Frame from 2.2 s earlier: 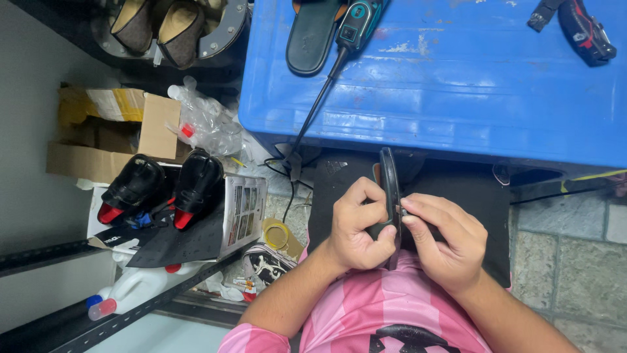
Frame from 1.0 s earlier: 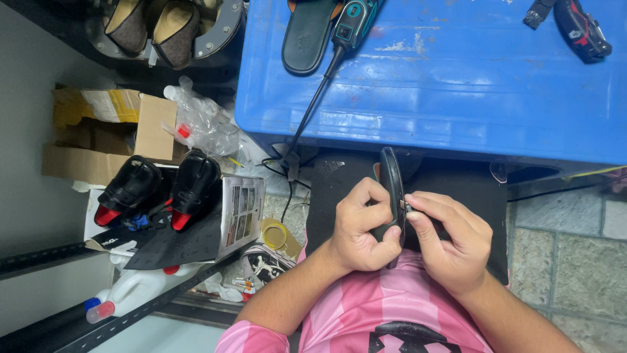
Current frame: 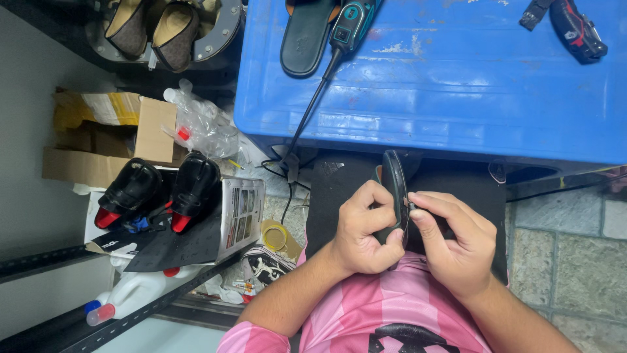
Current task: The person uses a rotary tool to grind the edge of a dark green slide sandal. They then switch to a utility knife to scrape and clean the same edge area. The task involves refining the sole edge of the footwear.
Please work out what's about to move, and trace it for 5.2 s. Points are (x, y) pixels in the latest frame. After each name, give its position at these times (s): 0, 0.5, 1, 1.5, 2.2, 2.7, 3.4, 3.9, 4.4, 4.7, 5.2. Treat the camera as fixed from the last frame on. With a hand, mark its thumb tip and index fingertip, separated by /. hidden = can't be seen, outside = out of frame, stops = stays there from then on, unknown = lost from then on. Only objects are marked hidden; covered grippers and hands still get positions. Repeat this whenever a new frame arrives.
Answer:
dark green slide sandal: (397, 205) (398, 205) (388, 204) (383, 205) (382, 189) (385, 195) (387, 197) (389, 198) (391, 198) (391, 199) (397, 201)
utility knife: (431, 219) (432, 217) (466, 192) (420, 199) (431, 219) (431, 219) (430, 219) (430, 219) (432, 218) (432, 218) (439, 217)
left hand: (398, 236)/(394, 227) (399, 237)/(396, 228) (392, 231)/(379, 225) (397, 218)/(371, 135) (403, 214)/(363, 128) (407, 221)/(376, 138) (408, 222)/(380, 144) (410, 223)/(382, 147) (412, 225)/(384, 148) (413, 225)/(386, 150) (417, 232)/(393, 155)
right hand: (414, 210)/(417, 195) (416, 207)/(419, 192) (470, 184)/(465, 168) (423, 199)/(415, 185) (416, 213)/(415, 196) (416, 210)/(415, 195) (415, 210)/(414, 195) (416, 209)/(415, 194) (419, 209)/(418, 194) (420, 209)/(419, 194) (426, 206)/(424, 191)

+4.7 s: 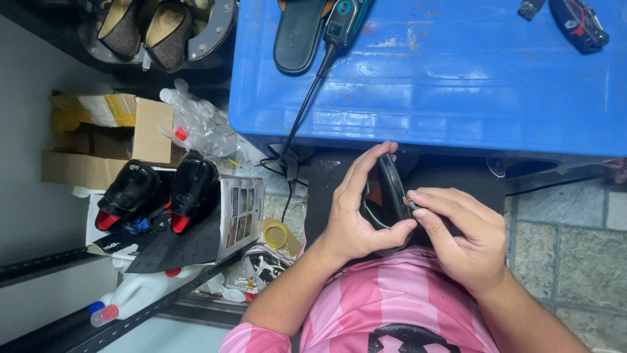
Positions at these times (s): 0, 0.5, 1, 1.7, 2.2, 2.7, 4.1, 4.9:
dark green slide sandal: (390, 198) (396, 200) (388, 194) (376, 193) (382, 196) (386, 197) (393, 197) (393, 198)
utility knife: (433, 217) (440, 216) (452, 212) (417, 219) (424, 222) (428, 221) (436, 222) (436, 221)
left hand: (413, 225)/(384, 148) (418, 232)/(391, 154) (407, 229)/(386, 138) (392, 229)/(378, 137) (401, 231)/(382, 138) (406, 231)/(383, 144) (413, 233)/(386, 138) (414, 234)/(390, 143)
right hand: (420, 208)/(419, 193) (426, 205)/(425, 189) (435, 209)/(433, 191) (400, 216)/(402, 197) (409, 216)/(410, 199) (412, 213)/(411, 198) (419, 212)/(419, 197) (419, 210)/(420, 197)

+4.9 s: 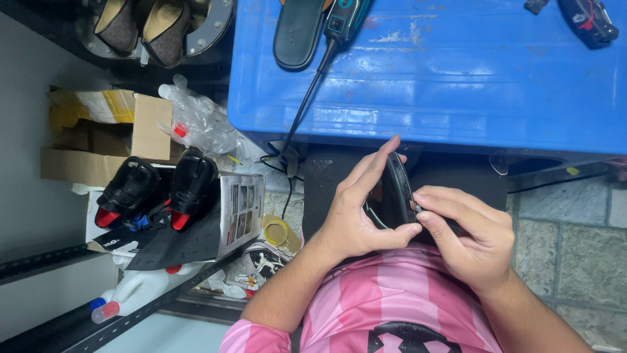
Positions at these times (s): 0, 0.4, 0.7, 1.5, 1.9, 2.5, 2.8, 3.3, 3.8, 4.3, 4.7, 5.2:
dark green slide sandal: (396, 196) (398, 196) (399, 197) (399, 198) (400, 199) (401, 199) (401, 199) (404, 201) (406, 201) (411, 204) (387, 207) (397, 212)
utility knife: (439, 220) (442, 219) (443, 218) (443, 220) (443, 220) (444, 219) (444, 219) (447, 217) (450, 215) (451, 205) (453, 205) (445, 220)
left hand: (416, 232)/(393, 140) (419, 233)/(396, 141) (420, 234)/(397, 140) (419, 236)/(398, 143) (420, 237)/(399, 144) (420, 238)/(401, 145) (421, 238)/(402, 145) (422, 240)/(404, 146) (425, 242)/(408, 148) (430, 249)/(407, 145) (400, 238)/(399, 160) (405, 240)/(406, 169)
right hand: (422, 208)/(423, 195) (426, 208)/(427, 195) (428, 209)/(429, 196) (429, 211)/(427, 195) (428, 211)/(427, 195) (428, 210)/(428, 194) (430, 210)/(429, 195) (432, 208)/(431, 193) (434, 207)/(432, 191) (443, 205)/(440, 190) (440, 214)/(433, 189) (412, 243)/(418, 203)

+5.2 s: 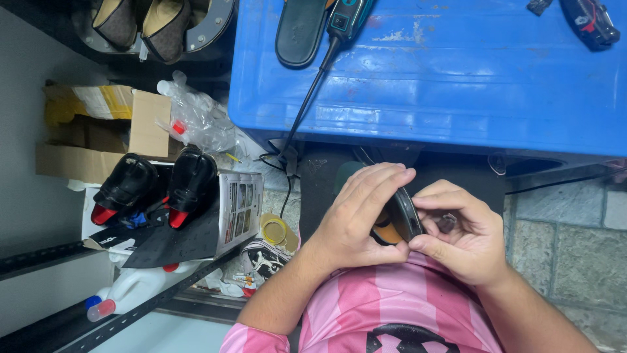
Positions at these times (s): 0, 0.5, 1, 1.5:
dark green slide sandal: (398, 214) (383, 208) (391, 210) (401, 209)
utility knife: (446, 223) (451, 232) (473, 213) (448, 204)
left hand: (406, 242)/(408, 172) (396, 248)/(396, 155) (387, 255)/(412, 166) (380, 240)/(415, 164)
right hand: (413, 245)/(420, 205) (413, 241)/(413, 221) (433, 215)/(435, 198) (416, 207)/(416, 175)

